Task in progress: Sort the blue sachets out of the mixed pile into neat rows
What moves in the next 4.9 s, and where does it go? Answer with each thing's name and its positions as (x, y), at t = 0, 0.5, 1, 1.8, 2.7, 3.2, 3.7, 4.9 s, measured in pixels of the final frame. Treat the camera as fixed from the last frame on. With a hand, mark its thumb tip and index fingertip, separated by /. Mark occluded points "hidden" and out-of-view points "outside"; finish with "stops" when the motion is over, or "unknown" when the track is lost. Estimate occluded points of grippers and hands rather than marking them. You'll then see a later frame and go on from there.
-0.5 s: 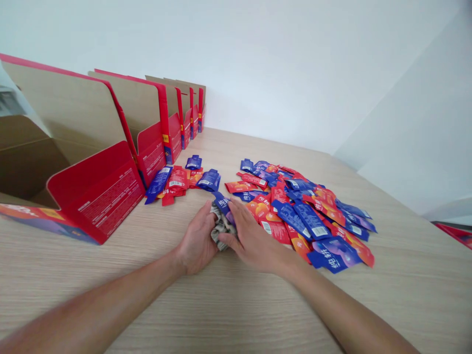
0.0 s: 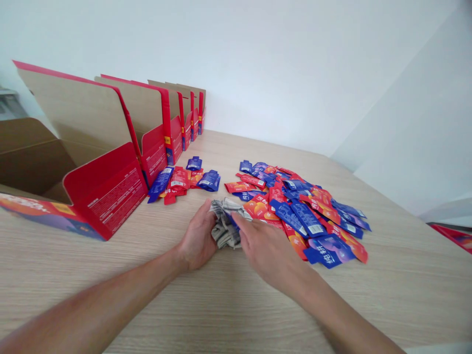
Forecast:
striped grey cloth: (226, 224) (220, 229) (229, 224) (232, 221) (233, 224) (216, 221) hidden (218, 227)
blue sachet: (233, 220) (228, 214) (246, 213) (198, 178) stops
red and orange sachet: (239, 187) (239, 187) (239, 187) (239, 187) (245, 180) (228, 218) (229, 239) (225, 216)
right hand: (241, 233)/(228, 213) (227, 231)/(228, 215) (255, 220)/(255, 230) (221, 181)/(227, 174) (253, 184)/(241, 168) (217, 245)/(224, 206) (228, 252)/(221, 231) (222, 237)/(219, 209)

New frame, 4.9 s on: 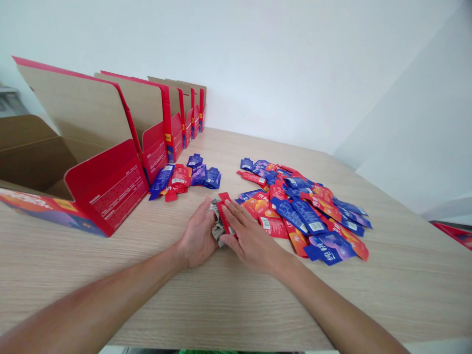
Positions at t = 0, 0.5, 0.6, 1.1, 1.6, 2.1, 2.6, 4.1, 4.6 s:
striped grey cloth: (218, 224) (231, 224) (234, 222) (226, 228) (235, 220) (235, 221) (224, 231) (234, 221) (229, 224)
red and orange sachet: (226, 212) (243, 215) (246, 197) (180, 172) (197, 175) stops
red and orange sachet: (252, 177) (252, 177) (252, 177) (252, 177) (242, 173) (240, 187) (225, 213) (240, 180) (187, 169)
right hand: (222, 234)/(220, 206) (245, 219)/(227, 209) (247, 199)/(231, 190) (183, 180)/(186, 177) (245, 178)/(247, 177) (249, 180)/(245, 175) (217, 248)/(223, 213) (256, 179)/(245, 171) (197, 166)/(194, 164)

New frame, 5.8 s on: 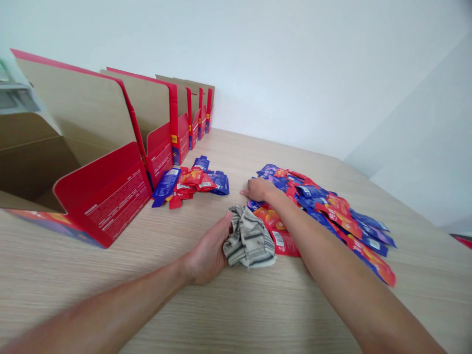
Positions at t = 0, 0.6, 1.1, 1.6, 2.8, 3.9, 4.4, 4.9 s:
striped grey cloth: (249, 238) (239, 245) (229, 242) (238, 247) (244, 243) (251, 240) (247, 244) (243, 244)
blue sachet: (254, 181) (242, 222) (240, 239) (249, 233) (205, 168) (192, 174) stops
blue sachet: (327, 233) (327, 233) (327, 233) (327, 233) (327, 233) (318, 218) (272, 225) (247, 228)
left hand: (233, 214)/(258, 216) (228, 209)/(254, 215) (224, 210)/(254, 216) (226, 208)/(255, 213) (228, 211)/(255, 213) (234, 211)/(259, 217) (235, 211)/(260, 215) unknown
right hand: (242, 192)/(250, 190) (253, 225)/(237, 207) (235, 263)/(231, 230) (258, 227)/(250, 217) (209, 165)/(212, 155) (300, 226)/(299, 223) (274, 204)/(268, 204) (229, 255)/(236, 218)

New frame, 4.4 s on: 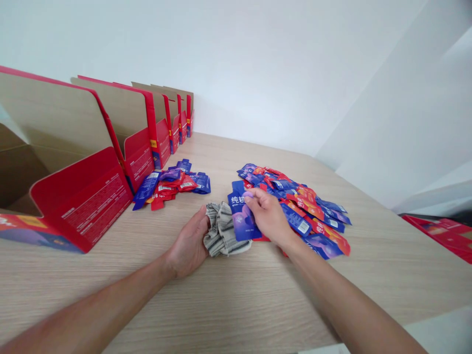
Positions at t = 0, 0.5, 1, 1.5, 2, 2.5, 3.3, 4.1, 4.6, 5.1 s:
striped grey cloth: (223, 232) (220, 233) (217, 234) (210, 233) (222, 232) (224, 232) (227, 229) (228, 232) (211, 233) (220, 229)
blue sachet: (244, 213) (222, 218) (233, 226) (222, 223) (238, 222) (178, 168) (170, 175) stops
blue sachet: (297, 221) (297, 221) (297, 221) (297, 221) (297, 221) (297, 221) (288, 211) (279, 202) (223, 224) (219, 220)
right hand: (246, 196)/(242, 198) (209, 245)/(216, 213) (241, 236)/(218, 216) (212, 243)/(219, 215) (239, 223)/(234, 220) (184, 166)/(186, 159) (228, 185)/(226, 179) (281, 195)/(276, 185) (221, 219)/(217, 206) (225, 252)/(206, 231)

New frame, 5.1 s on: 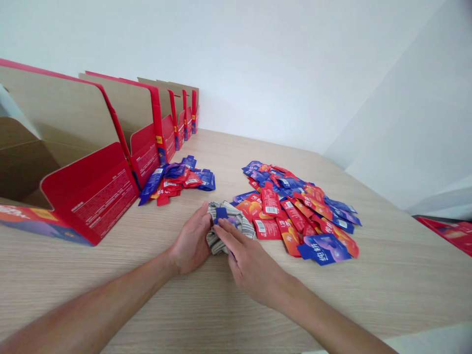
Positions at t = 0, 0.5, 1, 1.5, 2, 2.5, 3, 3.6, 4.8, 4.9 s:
striped grey cloth: (225, 226) (220, 231) (222, 226) (215, 232) (229, 228) (219, 235) (231, 227) (231, 228) (223, 238) (222, 238)
blue sachet: (223, 217) (227, 215) (218, 225) (223, 217) (242, 197) (165, 172) (154, 178) stops
red and orange sachet: (270, 200) (270, 200) (270, 200) (270, 200) (270, 200) (270, 200) (267, 202) (269, 185) (229, 216) (225, 217)
left hand: (217, 210)/(225, 207) (212, 203)/(234, 205) (209, 204)/(235, 208) (210, 202)/(235, 205) (209, 203)/(236, 208) (208, 203)/(234, 205) (212, 203)/(239, 207) (212, 203)/(236, 208) stops
right hand: (230, 250)/(210, 227) (227, 218)/(226, 205) (220, 242)/(215, 222) (220, 235)/(223, 213) (246, 198)/(242, 195) (164, 165)/(164, 163) (249, 186)/(258, 180) (278, 188)/(276, 173) (244, 205)/(231, 194) (239, 210)/(226, 201)

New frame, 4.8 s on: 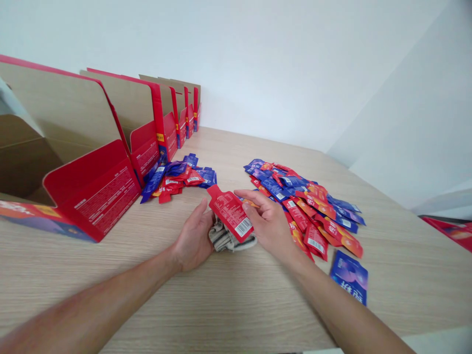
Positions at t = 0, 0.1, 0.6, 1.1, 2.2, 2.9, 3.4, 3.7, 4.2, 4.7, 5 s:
striped grey cloth: (225, 236) (223, 236) (218, 233) (242, 252) (242, 241) (232, 229) (216, 235) (211, 233) (226, 227) (218, 226) (215, 226)
red and orange sachet: (232, 213) (227, 215) (222, 218) (229, 197) (175, 203) stops
blue sachet: (350, 277) (350, 277) (350, 277) (350, 277) (350, 281) (301, 221) (222, 210) (218, 220) (245, 199) (237, 215) (232, 228)
left hand: (211, 200)/(239, 205) (210, 200)/(239, 206) (210, 201)/(239, 207) (233, 222)/(251, 233) (230, 221)/(249, 222) (217, 207)/(235, 203) (208, 201)/(233, 202) (206, 201)/(230, 201) (208, 197)/(237, 202) stops
right hand: (246, 203)/(233, 192) (241, 208)/(228, 199) (219, 242)/(216, 221) (238, 193)/(236, 190) (344, 290)/(336, 252) (297, 214)/(298, 209) (212, 233)/(219, 200) (203, 249)/(214, 209) (249, 205)/(241, 189) (222, 231)/(230, 207) (225, 252)/(223, 220)

